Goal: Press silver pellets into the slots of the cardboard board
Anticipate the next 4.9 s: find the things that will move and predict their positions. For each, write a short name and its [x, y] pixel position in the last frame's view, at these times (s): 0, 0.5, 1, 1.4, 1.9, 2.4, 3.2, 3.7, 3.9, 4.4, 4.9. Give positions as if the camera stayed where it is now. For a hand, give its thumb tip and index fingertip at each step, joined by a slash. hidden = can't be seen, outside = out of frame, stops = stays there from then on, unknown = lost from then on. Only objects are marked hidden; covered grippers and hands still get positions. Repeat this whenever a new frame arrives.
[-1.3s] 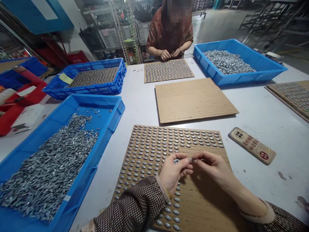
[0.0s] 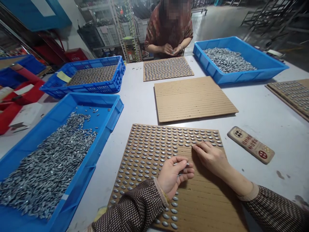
handful of silver pellets: [182, 168] [174, 163] [179, 167] [182, 171] [185, 173] [184, 171] [184, 172] [190, 172] [188, 173] [184, 166] [190, 169]
silver oval pellet: hidden [187, 160] [192, 167] [198, 146] [199, 146] [198, 146] hidden hidden hidden hidden hidden
silver oval pellet: hidden hidden hidden hidden hidden hidden hidden hidden hidden [197, 165] [205, 170]
left hand: [187, 162]/[186, 161] [189, 162]/[184, 159] [196, 171]/[191, 166] [183, 161]/[183, 158] [188, 160]/[192, 160] [182, 155]/[190, 157] [184, 159]/[188, 161] [194, 162]/[194, 164] [193, 162]/[194, 163] [198, 167]/[192, 164] [209, 170]/[200, 169]
right hand: [200, 151]/[193, 149] [198, 152]/[192, 149] [195, 168]/[193, 169] [204, 150]/[198, 148] [207, 150]/[201, 149] [204, 151]/[198, 148] [214, 151]/[209, 151] [212, 150]/[205, 149] [213, 150]/[205, 149] [204, 167]/[197, 164] [207, 172]/[204, 174]

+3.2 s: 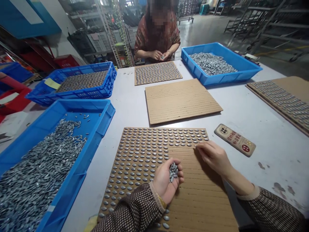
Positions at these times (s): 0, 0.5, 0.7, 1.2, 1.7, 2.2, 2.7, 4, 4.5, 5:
handful of silver pellets: [173, 171] [179, 171] [177, 172] [174, 165] [179, 167] [184, 170] [185, 172] [189, 172] [188, 176] [188, 175]
silver oval pellet: hidden hidden hidden [185, 163] [193, 168] [200, 144] [200, 144] hidden hidden hidden
silver oval pellet: hidden hidden hidden hidden hidden hidden hidden [201, 166] [207, 144] [206, 144]
left hand: [173, 159]/[177, 160] [182, 161]/[182, 163] [181, 161]/[183, 161] [186, 165]/[181, 163] [195, 167]/[189, 167] [185, 165]/[185, 160] [189, 168]/[187, 163] [199, 165]/[197, 169] [195, 173]/[192, 168] [194, 173]/[191, 167]
right hand: [201, 149]/[197, 149] [200, 148]/[194, 147] [201, 148]/[195, 148] [191, 165]/[186, 162] [194, 169]/[193, 171] [206, 148]/[200, 147] [206, 148]/[201, 148] [209, 171]/[203, 167] [212, 147]/[206, 146] [211, 147]/[206, 146]

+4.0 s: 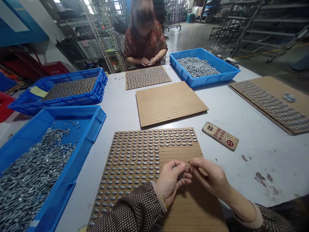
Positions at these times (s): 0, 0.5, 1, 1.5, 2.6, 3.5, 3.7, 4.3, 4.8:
handful of silver pellets: [178, 171] [177, 175] [177, 175] [172, 175] [135, 170] [148, 177] [149, 178] [154, 177] [155, 169]
silver oval pellet: [188, 164] [195, 143] [195, 143] [195, 143] hidden hidden hidden hidden hidden
silver oval pellet: hidden hidden hidden hidden [167, 154] [161, 149] hidden hidden hidden
silver oval pellet: hidden hidden hidden hidden hidden hidden hidden [173, 156] [165, 164]
left hand: [186, 164]/[185, 167] [183, 172]/[181, 167] [183, 171]/[180, 166] [174, 170]/[174, 166] [138, 160]/[143, 158] [151, 171]/[152, 167] [153, 170]/[156, 164] [160, 170]/[160, 165] [164, 163]/[163, 162]
right hand: [196, 168]/[190, 165] [199, 145]/[195, 145] [199, 145]/[195, 145] [201, 145]/[197, 142] [172, 157]/[167, 156] [167, 153]/[162, 152] [162, 165]/[155, 158] [174, 160]/[174, 159] [173, 167]/[168, 165]

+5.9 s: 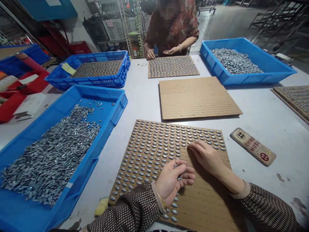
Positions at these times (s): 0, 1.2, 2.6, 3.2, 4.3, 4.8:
handful of silver pellets: [179, 173] [176, 165] [184, 165] [192, 167] [191, 168] [198, 171]
silver oval pellet: hidden [189, 164] [195, 145] hidden hidden hidden
silver oval pellet: hidden hidden [195, 163] [203, 158] hidden hidden
left hand: [186, 166]/[185, 164] [190, 165]/[187, 161] [196, 164]/[193, 162] [196, 156]/[195, 156] [193, 161]/[195, 159] [200, 162]/[201, 160]
right hand: [193, 148]/[190, 148] [195, 159]/[191, 156] [201, 149]/[197, 150] [211, 163]/[206, 161] [206, 166]/[199, 159] [206, 173]/[198, 172]

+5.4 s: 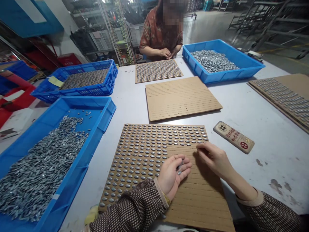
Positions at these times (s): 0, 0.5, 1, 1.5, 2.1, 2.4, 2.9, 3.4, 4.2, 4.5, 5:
handful of silver pellets: [180, 169] [180, 170] [179, 171] [181, 170] [185, 169] [185, 169] [184, 165] [181, 171] [182, 169] [187, 168] [186, 165]
silver oval pellet: hidden hidden hidden hidden hidden [199, 161] [202, 158] [200, 145] hidden hidden hidden
left hand: [183, 161]/[183, 158] [183, 162]/[183, 159] [184, 163]/[183, 159] [184, 162]/[185, 159] [188, 156]/[192, 157] [190, 159]/[191, 158] [193, 157]/[191, 158] [183, 161]/[183, 160] [197, 168]/[191, 167] [203, 169]/[197, 167] [201, 165]/[194, 163]
right hand: [200, 151]/[198, 150] [200, 147]/[195, 147] [200, 149]/[194, 149] [199, 147]/[194, 148] [193, 167]/[187, 162] [203, 164]/[201, 163] [207, 162]/[202, 160] [204, 146]/[201, 146] [210, 154]/[206, 150] [207, 175]/[199, 172] [205, 169]/[198, 165]

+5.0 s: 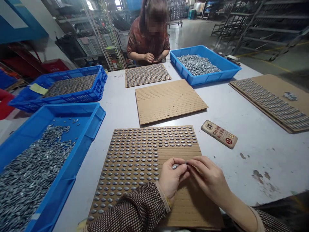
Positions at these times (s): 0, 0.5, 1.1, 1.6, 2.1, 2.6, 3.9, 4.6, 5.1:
handful of silver pellets: [175, 167] [182, 174] [180, 175] [173, 172] [165, 182] [137, 182] [130, 188] hidden hidden
silver oval pellet: [187, 164] [190, 159] [194, 144] [195, 145] hidden hidden hidden hidden hidden
silver oval pellet: hidden hidden hidden hidden hidden [168, 164] [160, 151] [158, 153] hidden
left hand: [189, 165]/[183, 164] [187, 164]/[187, 163] [185, 166]/[185, 165] [173, 156]/[179, 160] [162, 158]/[178, 164] [141, 167]/[147, 171] [137, 185]/[139, 184] [148, 188]/[149, 191] [151, 186]/[151, 188]
right hand: [193, 168]/[187, 165] [196, 163]/[191, 159] [200, 146]/[195, 147] [205, 150]/[200, 148] [172, 177]/[165, 177] [176, 167]/[172, 166] [165, 153]/[164, 155] [163, 179]/[159, 178] [164, 188]/[159, 183]

